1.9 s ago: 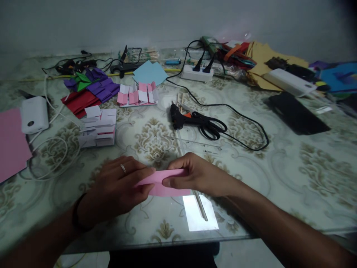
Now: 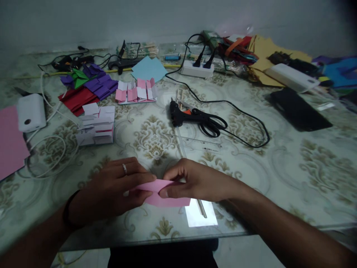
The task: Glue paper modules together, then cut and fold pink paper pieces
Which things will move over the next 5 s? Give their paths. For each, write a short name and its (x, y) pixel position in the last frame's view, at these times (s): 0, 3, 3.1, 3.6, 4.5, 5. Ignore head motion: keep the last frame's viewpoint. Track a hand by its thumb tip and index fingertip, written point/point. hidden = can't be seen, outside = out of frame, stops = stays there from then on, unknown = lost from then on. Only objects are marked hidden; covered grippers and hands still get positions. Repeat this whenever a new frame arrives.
folded pink paper strip: (162, 192) (163, 200) (162, 197) (162, 195) (160, 195) (147, 168)
left hand: (148, 184)/(155, 182) (148, 189)/(158, 177) (146, 188)/(156, 170) (148, 182)/(134, 194) (143, 183)/(147, 185) (129, 159)/(129, 150)
right hand: (157, 202)/(175, 200) (146, 196)/(154, 200) (147, 194)/(154, 198) (147, 190)/(162, 196) (148, 193)/(169, 198) (164, 179)/(179, 186)

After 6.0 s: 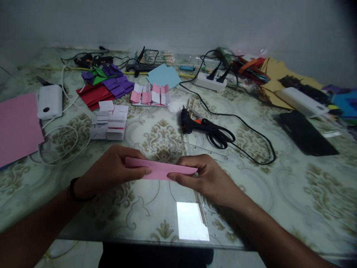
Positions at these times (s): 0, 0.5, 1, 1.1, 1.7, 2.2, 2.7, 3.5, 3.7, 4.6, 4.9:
folded pink paper strip: (161, 169) (155, 172) (158, 189) (158, 190) (155, 197) (149, 198) (158, 183) (157, 183) (158, 179) (159, 178) (161, 176)
left hand: (153, 171)/(143, 175) (150, 169)/(145, 173) (156, 178)/(148, 186) (156, 179)/(147, 188) (156, 186)/(144, 197) (156, 187)/(142, 194) (150, 185)/(138, 191) (153, 181)/(144, 193) (152, 178)/(141, 190) (148, 180)/(143, 188) (147, 176)/(149, 180)
right hand: (165, 178)/(188, 184) (159, 181)/(164, 185) (159, 183)/(164, 191) (160, 182)/(165, 191) (165, 178)/(168, 189) (162, 180)/(165, 187) (170, 182)/(174, 186) (167, 184)/(162, 185) (170, 179)/(166, 182) (166, 178)/(166, 180) (168, 176)/(168, 178)

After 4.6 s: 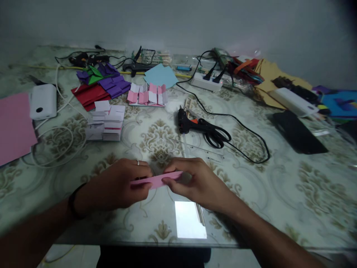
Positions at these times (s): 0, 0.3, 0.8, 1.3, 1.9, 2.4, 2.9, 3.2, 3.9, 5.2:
folded pink paper strip: (157, 179) (158, 176) (160, 172) (168, 164) (167, 160) (163, 154) (157, 162) (160, 163) (162, 167) (163, 167)
left hand: (145, 181)/(140, 190) (145, 177)/(146, 181) (140, 173)/(141, 176) (132, 166)/(131, 168) (148, 163)/(147, 166) (144, 151)/(148, 153) (142, 155)/(140, 154) (145, 161)/(146, 159) (145, 163)/(154, 155) (150, 166)/(159, 158)
right hand: (163, 179)/(163, 181) (165, 177)/(166, 179) (168, 174)/(169, 175) (181, 164)/(181, 168) (176, 160)/(179, 165) (176, 158)/(176, 162) (171, 163)/(163, 164) (171, 164)/(163, 158) (176, 162)/(167, 154) (173, 163)/(162, 159)

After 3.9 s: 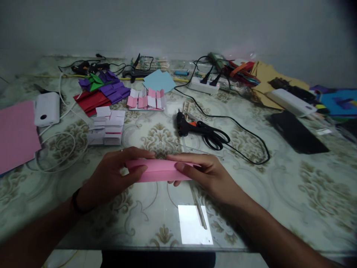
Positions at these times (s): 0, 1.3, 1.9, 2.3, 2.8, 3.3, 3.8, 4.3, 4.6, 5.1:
folded pink paper strip: (161, 170) (162, 170) (160, 168) (160, 168) (160, 166) (156, 164) (145, 164) (146, 172) (151, 180) (153, 188)
left hand: (145, 167)/(154, 158) (149, 170)/(158, 161) (149, 167)/(155, 158) (151, 167)/(156, 162) (150, 170)/(154, 166) (151, 167)/(149, 157) (149, 166)/(147, 159) (146, 176)/(146, 175) (149, 179)/(147, 184) (154, 180)/(152, 186)
right hand: (175, 165)/(166, 157) (172, 166)/(161, 162) (167, 171)/(161, 161) (167, 172)/(161, 163) (166, 174)/(163, 165) (167, 170)/(164, 167) (155, 179)/(154, 167) (147, 181)/(146, 175) (150, 177)/(151, 175) (154, 174)/(156, 177)

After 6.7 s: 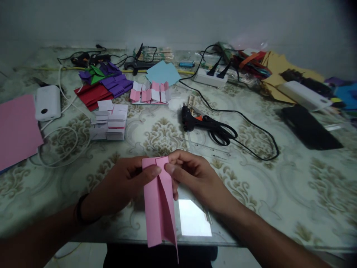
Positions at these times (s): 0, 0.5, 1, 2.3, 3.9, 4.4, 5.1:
folded pink paper strip: (160, 201) (163, 202) (155, 183) (157, 194) (156, 201) (156, 195) (156, 187)
left hand: (161, 167)/(162, 182) (160, 171)/(158, 161) (147, 154)/(145, 149) (157, 171)/(162, 164) (158, 171)/(149, 184) unknown
right hand: (162, 164)/(164, 169) (161, 165)/(166, 173) (154, 177)/(163, 175) (156, 175)/(173, 182) (156, 171)/(170, 183) (157, 170)/(170, 182) (157, 168)/(168, 178)

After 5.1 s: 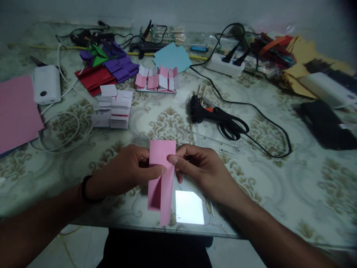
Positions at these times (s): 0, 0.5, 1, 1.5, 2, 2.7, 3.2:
folded pink paper strip: (162, 178) (161, 174) (162, 166) (161, 165) (161, 160) (163, 153) (162, 148)
left hand: (163, 170)/(156, 180) (165, 168)/(152, 179) (165, 168)/(147, 179) (166, 166)/(148, 177) (163, 163)/(151, 176) (165, 167)/(158, 177) (165, 166)/(156, 176)

